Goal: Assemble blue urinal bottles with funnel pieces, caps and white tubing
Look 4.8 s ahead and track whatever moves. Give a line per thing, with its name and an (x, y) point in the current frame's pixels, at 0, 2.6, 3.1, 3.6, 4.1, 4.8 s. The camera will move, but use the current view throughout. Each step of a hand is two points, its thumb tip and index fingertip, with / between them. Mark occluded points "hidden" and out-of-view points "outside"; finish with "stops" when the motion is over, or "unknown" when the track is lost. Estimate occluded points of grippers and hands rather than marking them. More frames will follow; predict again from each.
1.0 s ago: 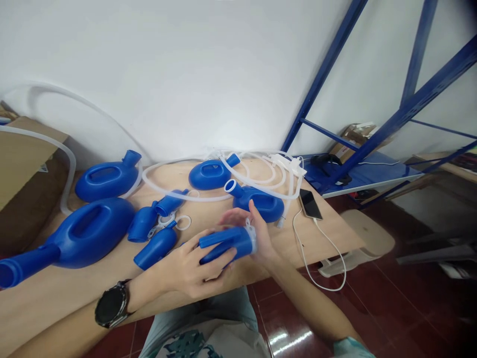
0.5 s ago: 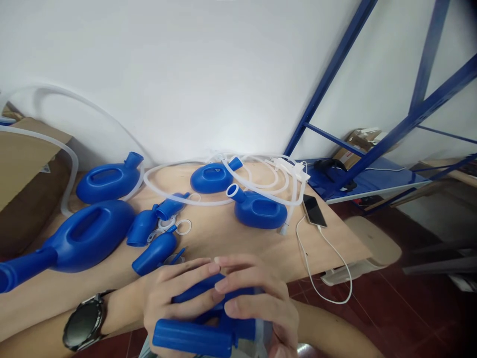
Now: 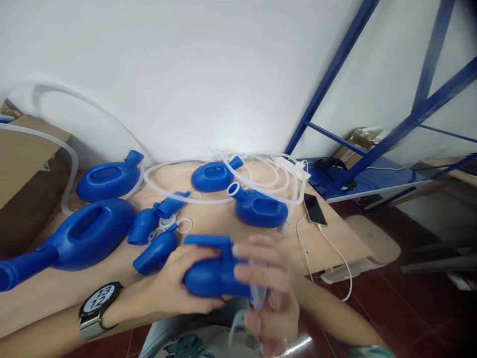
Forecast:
blue funnel piece with clear cap: (220, 276) (224, 258) (226, 238) (215, 249) (220, 243) (214, 241)
left hand: (218, 297)/(219, 252) (222, 270)/(222, 239) (220, 248)/(227, 228) (221, 258)/(218, 232) (220, 251)/(220, 224) (218, 250)/(217, 228)

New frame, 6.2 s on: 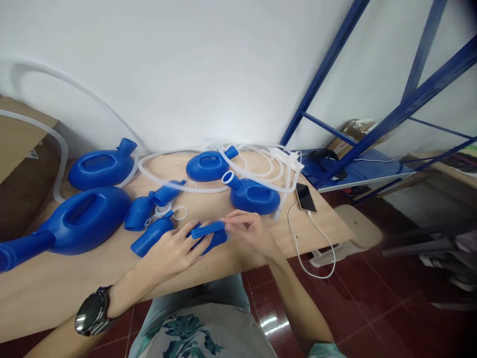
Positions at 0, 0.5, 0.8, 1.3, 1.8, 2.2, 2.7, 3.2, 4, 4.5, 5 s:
blue funnel piece with clear cap: (211, 237) (212, 243) (217, 241) (219, 246) (216, 241) (215, 225) (215, 215) (213, 214) stops
blue funnel piece with open cap: (152, 236) (152, 236) (152, 236) (152, 236) (152, 236) (152, 236) (152, 236) (157, 233) (153, 229) (153, 233) (158, 223)
left hand: (199, 243)/(210, 235) (213, 252)/(215, 226) (221, 252)/(220, 226) (218, 258)/(219, 230) (219, 250)/(217, 227) (219, 232)/(215, 215) (218, 219)/(213, 205) (157, 239)/(156, 224) (144, 244)/(143, 232) (170, 257)/(182, 248) (170, 238)/(176, 230)
right hand: (223, 227)/(218, 223) (226, 221)/(220, 219) (239, 239)/(230, 213) (241, 241)/(235, 209) (233, 223)/(229, 215) (223, 214)/(221, 208) (222, 217)/(224, 205) (227, 214)/(231, 203) (273, 205)/(279, 195) unknown

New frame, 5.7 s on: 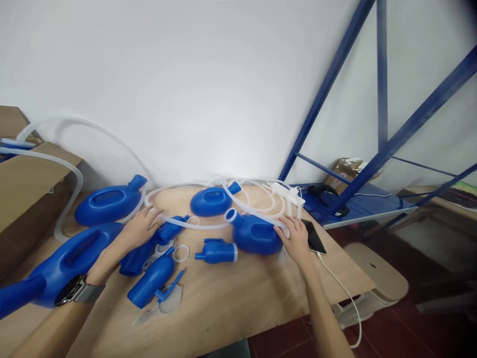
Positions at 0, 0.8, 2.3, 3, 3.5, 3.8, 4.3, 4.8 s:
long white tube: (282, 226) (254, 255) (174, 331) (98, 279) (80, 285) (133, 295) (147, 313) (115, 287)
left hand: (161, 219)/(162, 209) (190, 201)/(195, 199) (161, 182)/(180, 195) (147, 200)/(166, 188) unknown
right hand: (275, 226)/(277, 220) (250, 257)/(247, 247) outside/(186, 355) (240, 204)/(254, 182) (233, 209)/(230, 202) (241, 202)/(236, 197) (249, 198)/(246, 192) (251, 196)/(249, 191)

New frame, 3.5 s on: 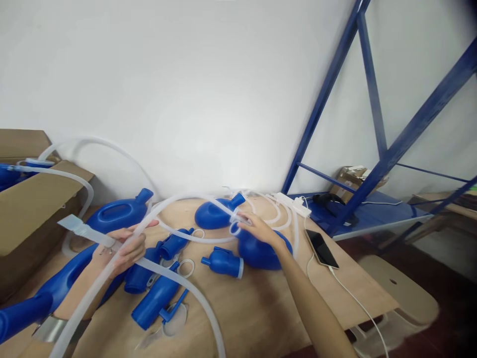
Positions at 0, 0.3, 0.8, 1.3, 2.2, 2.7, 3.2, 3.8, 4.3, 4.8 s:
long white tube: (86, 303) (138, 316) (152, 336) (120, 306) (226, 306) outside outside (123, 311) (129, 303) (129, 321)
right hand: (238, 222)/(235, 214) (245, 214)/(241, 209) (253, 210)/(250, 204) (255, 208)/(253, 203) (249, 214)/(245, 207) (265, 236)/(263, 233) (260, 237)/(260, 233) stops

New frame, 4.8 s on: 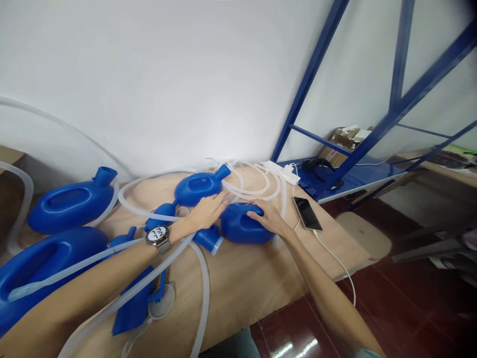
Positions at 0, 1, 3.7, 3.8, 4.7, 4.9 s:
long white tube: (97, 320) (95, 343) outside outside outside outside
blue urinal bottle with white neck ring: (247, 223) (250, 227) (245, 234) stops
left hand: (225, 203)/(230, 194) (235, 203)/(230, 208) unknown
right hand: (246, 211)/(245, 207) (234, 211)/(239, 209) (231, 209)/(242, 213) (231, 209)/(241, 213) (200, 251)/(201, 226) (202, 249)/(198, 226)

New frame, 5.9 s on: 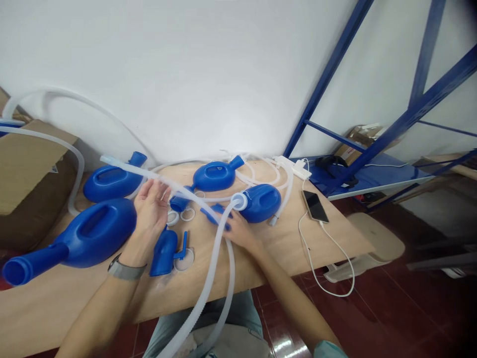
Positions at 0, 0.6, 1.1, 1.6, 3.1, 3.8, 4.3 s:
blue funnel piece with clear cap: (216, 216) (215, 217) (211, 208) (186, 181) (206, 166) (213, 166) (216, 164)
long white tube: (190, 320) (191, 321) (217, 277) (203, 265) (195, 235) (201, 234) (205, 233)
left hand: (158, 178)/(152, 179) (52, 158)/(66, 156) (159, 202)/(156, 190) (156, 169)/(159, 161) (177, 169)/(185, 172) (192, 173)/(196, 169) (190, 172)/(194, 177)
right hand: (219, 228)/(213, 213) (216, 231)/(213, 213) (209, 221)/(223, 185) (188, 189)/(195, 168) (207, 165)/(212, 162) (221, 153)/(222, 154) (231, 156)/(236, 149)

